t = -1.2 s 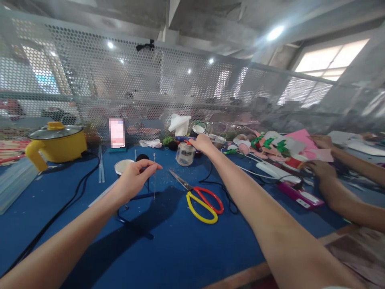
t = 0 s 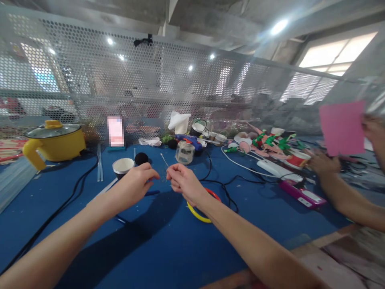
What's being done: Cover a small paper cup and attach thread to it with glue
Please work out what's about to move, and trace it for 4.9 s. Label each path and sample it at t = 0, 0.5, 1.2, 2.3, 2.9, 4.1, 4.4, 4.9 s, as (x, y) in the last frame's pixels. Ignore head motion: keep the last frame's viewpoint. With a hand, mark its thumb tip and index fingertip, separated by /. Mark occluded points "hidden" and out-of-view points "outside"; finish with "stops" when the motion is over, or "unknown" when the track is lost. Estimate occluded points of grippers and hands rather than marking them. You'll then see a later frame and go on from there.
thin metal wire: (171, 173) (169, 189) (173, 184) (172, 179) (172, 178) (172, 180) stops
short black thread: hidden (150, 179) hidden (160, 170) (160, 170) (161, 172) stops
left hand: (153, 181)/(161, 181) (155, 162)/(154, 160) (161, 177)/(161, 171) (156, 166)/(152, 169) (156, 167)/(152, 170) (157, 168)/(154, 171) stops
right hand: (167, 168)/(170, 172) (157, 179)/(156, 181) (159, 180)/(164, 181) (166, 175)/(164, 175) (166, 176)/(165, 175) (164, 174)/(166, 180) stops

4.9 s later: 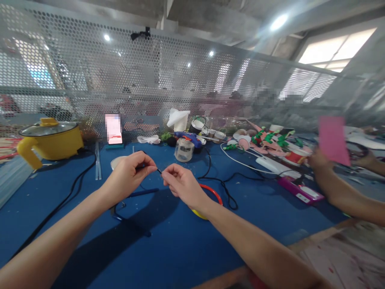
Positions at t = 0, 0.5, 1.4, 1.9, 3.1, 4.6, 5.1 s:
short black thread: (159, 171) (159, 172) (160, 172) (160, 172) (157, 175) (159, 173) (159, 182)
left hand: (155, 167)/(152, 170) (156, 167)/(153, 170) (157, 168)/(154, 172) (158, 167)/(154, 171) (152, 172)/(151, 176) (154, 173)/(153, 178) (155, 177)/(155, 183)
right hand: (162, 172)/(164, 178) (161, 175)/(163, 177) (158, 179)/(162, 178) (158, 177)/(163, 179) (160, 179)/(162, 185) (163, 177)/(163, 183) (164, 185)/(162, 192)

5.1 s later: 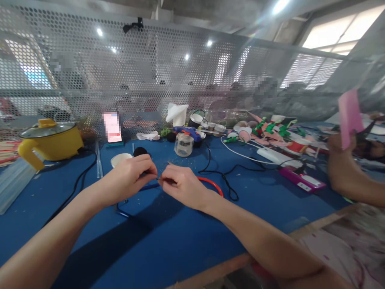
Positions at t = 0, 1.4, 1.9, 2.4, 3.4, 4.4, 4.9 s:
thin metal wire: (167, 179) (169, 170) (167, 180) (172, 171) (168, 182) (170, 172) (168, 181)
short black thread: (158, 177) (161, 170) (158, 179) (164, 170) (158, 182) (160, 170) (157, 179)
right hand: (163, 180)/(161, 187) (164, 172)/(164, 176) (164, 180)/(164, 187) (167, 173)/(167, 178) (164, 181)/(165, 188) (165, 173)/(164, 177) (164, 180)/(162, 186)

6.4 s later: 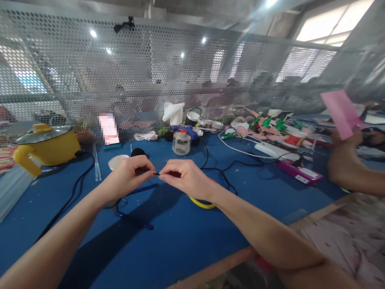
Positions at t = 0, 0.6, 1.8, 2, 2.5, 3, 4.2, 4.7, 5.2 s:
thin metal wire: (167, 174) (166, 180) (166, 181) (166, 176) (170, 168) (170, 166) (171, 167) (166, 179) (170, 170)
short black thread: (157, 173) (155, 179) (154, 180) (154, 174) (160, 164) (160, 161) (161, 162) (154, 179) (163, 167)
left hand: (155, 172)/(154, 176) (155, 171)/(154, 176) (154, 172)/(153, 177) (155, 171)/(152, 174) (162, 168)/(158, 172) (163, 168)/(161, 171) (164, 168)/(161, 173) (155, 171)/(154, 176) (161, 169)/(162, 173)
right hand: (161, 176)/(159, 180) (162, 179)/(158, 184) (161, 179)/(159, 184) (161, 176)/(160, 180) (164, 167)/(163, 166) (164, 166)/(165, 166) (165, 166)/(166, 167) (162, 180)/(163, 183) (167, 170)/(165, 173)

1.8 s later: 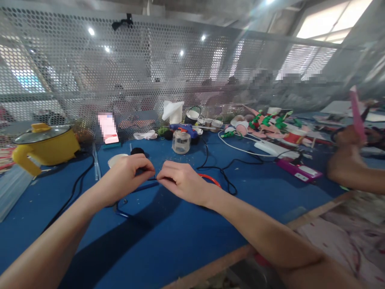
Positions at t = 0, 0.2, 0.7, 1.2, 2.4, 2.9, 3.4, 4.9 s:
thin metal wire: (165, 180) (166, 175) (169, 167) (170, 164) (171, 166) (166, 178) (170, 169) (170, 170)
short black thread: (154, 179) (154, 173) (159, 162) (159, 160) (160, 161) (154, 177) (162, 166) (159, 162)
left hand: (154, 171)/(152, 176) (155, 170)/(151, 173) (161, 167)/(158, 171) (163, 167)/(161, 170) (163, 167)/(161, 172) (155, 170)/(153, 175) (160, 168)/(162, 172) (161, 165)/(158, 169)
right hand: (160, 178)/(158, 183) (160, 175)/(159, 179) (164, 165)/(162, 165) (164, 164)/(164, 165) (164, 165)/(165, 166) (161, 179)/(162, 182) (166, 169)/(165, 171) (163, 166)/(165, 160)

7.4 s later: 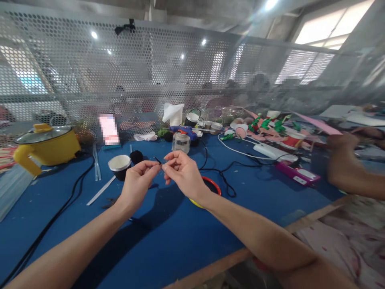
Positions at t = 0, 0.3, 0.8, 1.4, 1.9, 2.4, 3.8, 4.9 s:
thin metal wire: (170, 173) (169, 174) (166, 183) (165, 204) (165, 203) (161, 201) (146, 204) (147, 203)
short black thread: (158, 161) (158, 160) (158, 162) (164, 170) (163, 169) hidden hidden hidden
left hand: (161, 165)/(159, 167) (161, 165)/(158, 169) (161, 165)/(157, 170) (167, 176)/(159, 179) (166, 175)/(158, 178) (167, 176)/(160, 182) (166, 177)/(160, 183) (163, 178)/(159, 183)
right hand: (162, 166)/(166, 159) (163, 166)/(166, 159) (160, 171)/(164, 161) (163, 163)/(161, 167) (169, 154)/(156, 162) (158, 168)/(163, 171) (161, 165)/(167, 172) (161, 163)/(168, 175)

